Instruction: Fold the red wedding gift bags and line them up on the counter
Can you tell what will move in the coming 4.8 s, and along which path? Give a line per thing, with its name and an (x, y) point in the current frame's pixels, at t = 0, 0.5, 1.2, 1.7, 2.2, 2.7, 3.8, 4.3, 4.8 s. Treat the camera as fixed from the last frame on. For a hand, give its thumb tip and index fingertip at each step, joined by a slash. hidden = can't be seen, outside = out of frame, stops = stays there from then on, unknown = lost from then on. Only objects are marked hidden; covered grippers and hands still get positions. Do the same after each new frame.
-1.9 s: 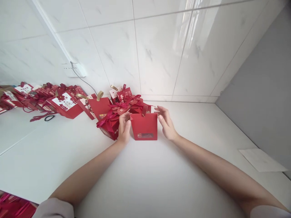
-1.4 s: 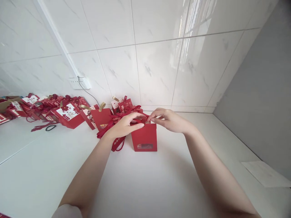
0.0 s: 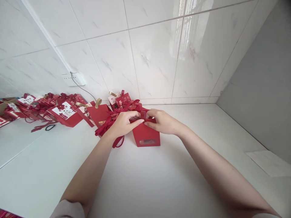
left hand: (144, 120)/(142, 122) (144, 118)/(140, 122) (143, 118)/(144, 121) (149, 123)/(148, 122) (147, 123)/(148, 122) (146, 123)/(144, 125) (145, 122)/(145, 124) (144, 122)/(145, 124) (147, 124)/(145, 123)
right hand: (148, 122)/(148, 124) (148, 122)/(150, 123) (153, 122)/(151, 120) (153, 117)/(146, 118) (151, 118)/(140, 113) (153, 116)/(146, 116) (152, 121)/(144, 123) (152, 120)/(145, 123) (153, 120)/(147, 121)

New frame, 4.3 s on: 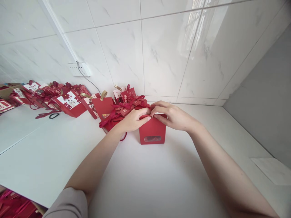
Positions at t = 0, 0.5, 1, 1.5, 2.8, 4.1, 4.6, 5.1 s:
left hand: (150, 117)/(151, 119) (153, 119)/(151, 119) (154, 117)/(142, 121) (154, 121)/(140, 122) (147, 121)/(150, 117) (149, 127)/(141, 127) (149, 128)/(143, 129) (149, 128)/(140, 129)
right hand: (159, 116)/(151, 118) (160, 116)/(154, 117) (154, 116)/(157, 107) (154, 115)/(151, 110) (163, 107)/(160, 106) (161, 113)/(149, 107) (169, 118)/(164, 117) (170, 119)/(164, 116)

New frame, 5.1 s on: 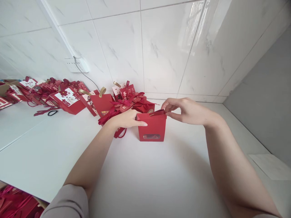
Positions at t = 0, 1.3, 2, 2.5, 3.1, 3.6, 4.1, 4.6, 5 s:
red gift bag with window: (152, 127) (151, 128) (155, 126) (157, 118) (158, 116) (159, 126) (157, 120) (155, 114) (155, 113)
left hand: (148, 124)/(139, 126) (147, 125)/(132, 120) (151, 130)/(152, 121) (148, 117)/(152, 113) (147, 120)/(149, 110) (150, 126)/(150, 122) (149, 119)/(151, 115) (144, 116)/(149, 112) (145, 115)/(149, 113)
right hand: (169, 116)/(163, 112) (150, 112)/(142, 112) (154, 108)/(151, 105) (163, 124)/(159, 118) (165, 118)/(162, 116) (178, 113)/(160, 118) (174, 115)/(160, 116) (166, 118)/(161, 113) (167, 118)/(161, 112)

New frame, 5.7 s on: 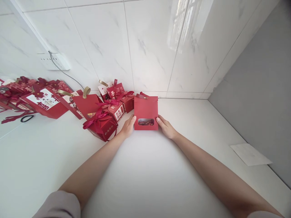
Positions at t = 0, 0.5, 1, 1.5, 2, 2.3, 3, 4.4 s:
red gift bag with window: (146, 113) (147, 114) (146, 116) (146, 117) (147, 125) (147, 119) (147, 114) (148, 112)
left hand: (135, 116)/(140, 115) (135, 117)/(141, 114) (141, 128)/(144, 122) (137, 121)/(143, 120) (137, 121)/(138, 111) (138, 119)/(143, 114) (138, 120)/(143, 117) (137, 117)/(140, 116)
right hand: (157, 118)/(152, 113) (158, 118)/(158, 119) (156, 122)/(150, 120) (155, 123)/(150, 121) (159, 124)/(152, 116) (159, 118)/(155, 120) (158, 117)/(157, 122) (153, 122)/(156, 120)

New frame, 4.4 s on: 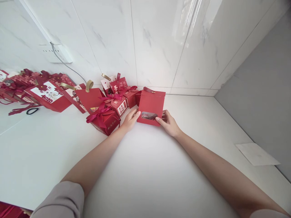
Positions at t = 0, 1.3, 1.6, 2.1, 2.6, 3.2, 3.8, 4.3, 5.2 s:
left hand: (140, 112)/(143, 112) (143, 118)/(147, 107) (143, 118)/(147, 107) (141, 115)/(147, 109) (138, 112)/(141, 104) (135, 110)/(140, 105) (134, 109)/(140, 106) (136, 111)/(141, 107) (137, 111)/(139, 106)
right hand: (157, 118)/(159, 116) (155, 122)/(153, 108) (155, 122)/(153, 108) (156, 122)/(155, 108) (160, 115)/(160, 117) (160, 114)/(160, 112) (160, 115)/(154, 113) (160, 114)/(154, 112) (159, 116)/(162, 123)

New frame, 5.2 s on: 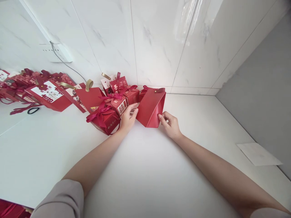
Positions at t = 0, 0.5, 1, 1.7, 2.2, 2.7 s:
red gift bag with window: (151, 108) (149, 114) (149, 114) (151, 114) (146, 111) (143, 114)
left hand: (137, 110)/(139, 105) (145, 119)/(147, 107) (141, 116)/(147, 110) (140, 121)/(144, 112) (134, 111)/(139, 107) (136, 118)/(137, 104)
right hand: (160, 116)/(162, 123) (155, 122)/(158, 126) (152, 125)/(158, 106) (156, 117)/(158, 110) (157, 116)/(159, 117) (155, 120)/(156, 117)

